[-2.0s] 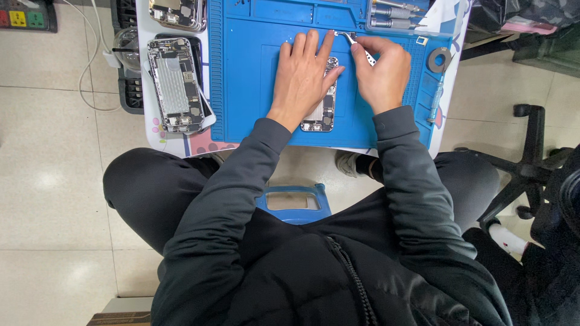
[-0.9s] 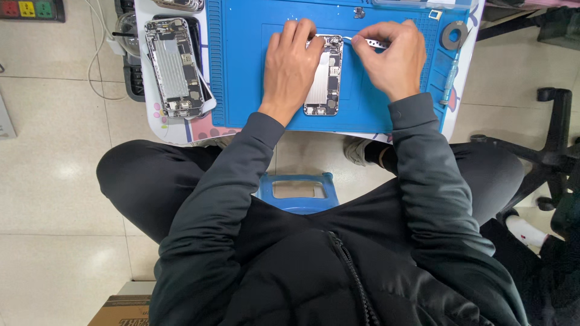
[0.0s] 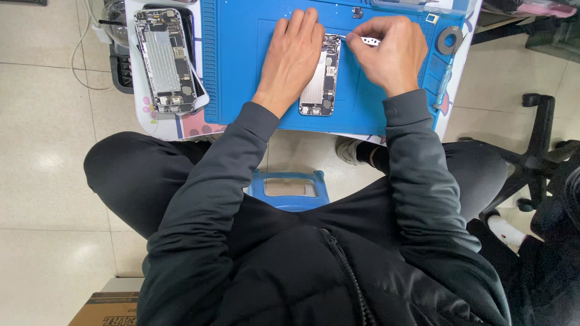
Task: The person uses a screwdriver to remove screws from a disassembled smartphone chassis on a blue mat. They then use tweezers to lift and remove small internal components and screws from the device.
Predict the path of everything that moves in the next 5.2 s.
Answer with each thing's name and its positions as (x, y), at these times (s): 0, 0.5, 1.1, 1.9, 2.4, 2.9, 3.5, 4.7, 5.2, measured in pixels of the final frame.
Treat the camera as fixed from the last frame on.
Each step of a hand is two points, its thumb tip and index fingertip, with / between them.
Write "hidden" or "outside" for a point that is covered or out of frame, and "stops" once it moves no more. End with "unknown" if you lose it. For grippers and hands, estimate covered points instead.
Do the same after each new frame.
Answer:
left hand: (307, 32)/(312, 38) (308, 34)/(311, 39) (308, 34)/(311, 39) (311, 33)/(312, 36) (318, 32)/(315, 38) (312, 43)/(324, 35) (312, 43)/(324, 35) (312, 41)/(320, 37) (312, 46)/(320, 41)

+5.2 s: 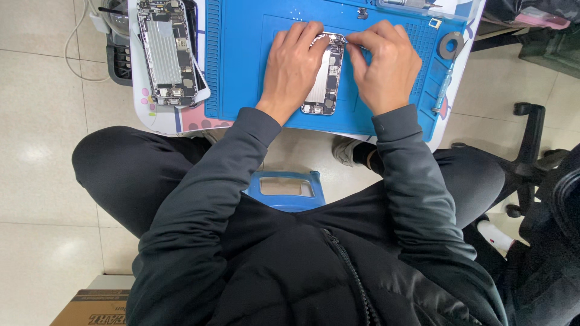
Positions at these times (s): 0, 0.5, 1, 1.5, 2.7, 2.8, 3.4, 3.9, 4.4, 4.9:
open smartphone chassis: (323, 74) (323, 74) (324, 73) (324, 73) (322, 74) (322, 74) (324, 73) (323, 74) (315, 81) (302, 85)
curved metal tweezers: (368, 51) (368, 50) (368, 49) (372, 49) (364, 55) (365, 55) (379, 46) (407, 75) (405, 91) (370, 89)
left hand: (317, 45)/(325, 40) (315, 49)/(323, 38) (320, 56)/(333, 34) (317, 56)/(331, 34) (317, 55)/(329, 35) (317, 54)/(329, 36) (315, 58)/(331, 36) (353, 90)/(318, 42) (301, 103)/(316, 90) (317, 97)/(327, 83)
right hand: (350, 42)/(348, 38) (349, 38)/(348, 37) (349, 38)/(348, 36) (353, 39)/(351, 39) (347, 38)/(346, 40) (347, 39)/(346, 39) (362, 38)/(368, 21) (393, 69)/(401, 52) (394, 84)/(395, 71) (358, 82)/(354, 78)

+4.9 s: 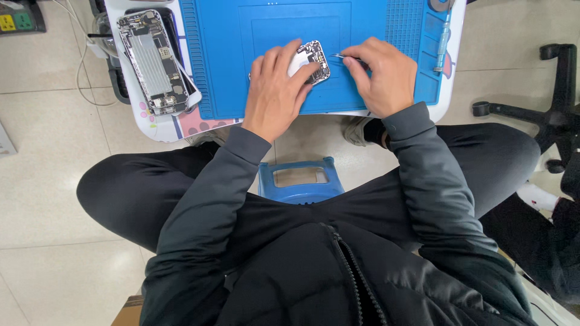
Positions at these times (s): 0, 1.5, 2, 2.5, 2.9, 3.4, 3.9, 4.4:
left hand: (308, 81)/(315, 64) (298, 78)/(322, 62) (297, 77)/(323, 63) (296, 79)/(323, 64) (298, 78)/(322, 63) (298, 83)/(321, 64) stops
right hand: (347, 56)/(343, 54) (334, 59)/(332, 58) (336, 58)/(334, 59) (336, 59)/(334, 59) (334, 61)/(334, 58) (332, 63)/(333, 46) stops

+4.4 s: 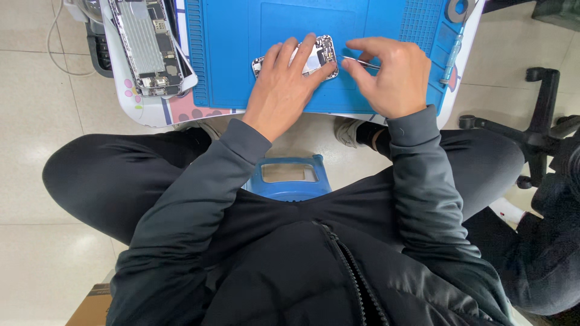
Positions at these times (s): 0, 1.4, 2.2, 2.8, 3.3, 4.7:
curved metal tweezers: (371, 65) (386, 54) (396, 49) (384, 45) stops
light blue precision screwdriver: (451, 59) (451, 59) (451, 59) (463, 48) (463, 48) (486, 54)
left hand: (306, 78)/(333, 59) (306, 77)/(330, 61) (314, 84)/(323, 52) (329, 75)/(332, 30) outside unknown
right hand: (345, 58)/(347, 44) (362, 43)/(372, 29) (385, 42)/(391, 29) (453, 43)/(464, 39) (452, 46)/(466, 40) (471, 43)/(473, 31)

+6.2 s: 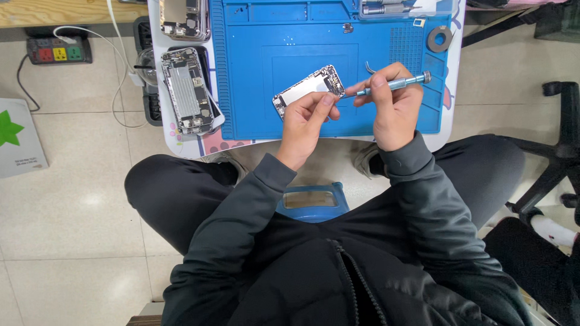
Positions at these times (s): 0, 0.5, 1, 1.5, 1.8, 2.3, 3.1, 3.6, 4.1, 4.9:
light blue precision screwdriver: (393, 85) (394, 86) (395, 88) (397, 89) (396, 88) (394, 88) (374, 75) (366, 72) (363, 74) (361, 74)
left hand: (330, 98)/(339, 97) (332, 92)/(345, 99) (335, 95)/(348, 99) (334, 94)/(349, 98) (335, 97)/(348, 97) (335, 98)/(345, 99) (328, 107)/(333, 92) (324, 107)/(333, 85) stops
right hand: (376, 75)/(368, 89) (371, 79)/(368, 82) (370, 81)/(369, 84) (372, 81)/(371, 85) (371, 81)/(371, 85) (368, 83)/(370, 86) (351, 68)/(356, 75) (344, 68)/(349, 76) stops

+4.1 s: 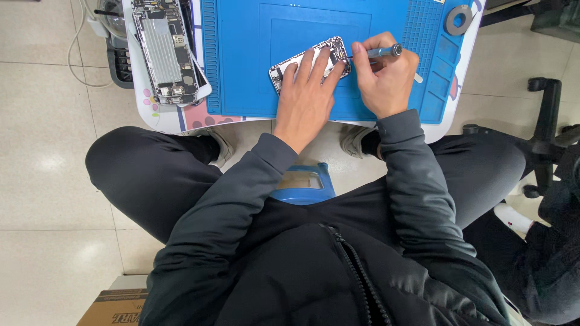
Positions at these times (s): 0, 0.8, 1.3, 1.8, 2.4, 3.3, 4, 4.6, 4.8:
light blue precision screwdriver: (379, 53) (376, 53) (375, 52) (373, 51) (374, 48) (369, 53) (363, 51) stops
right hand: (356, 43)/(361, 55) (353, 45)/(360, 55) (351, 44)/(358, 55) (349, 43)/(357, 53) (347, 45)/(382, 15) (361, 42)/(357, 34) stops

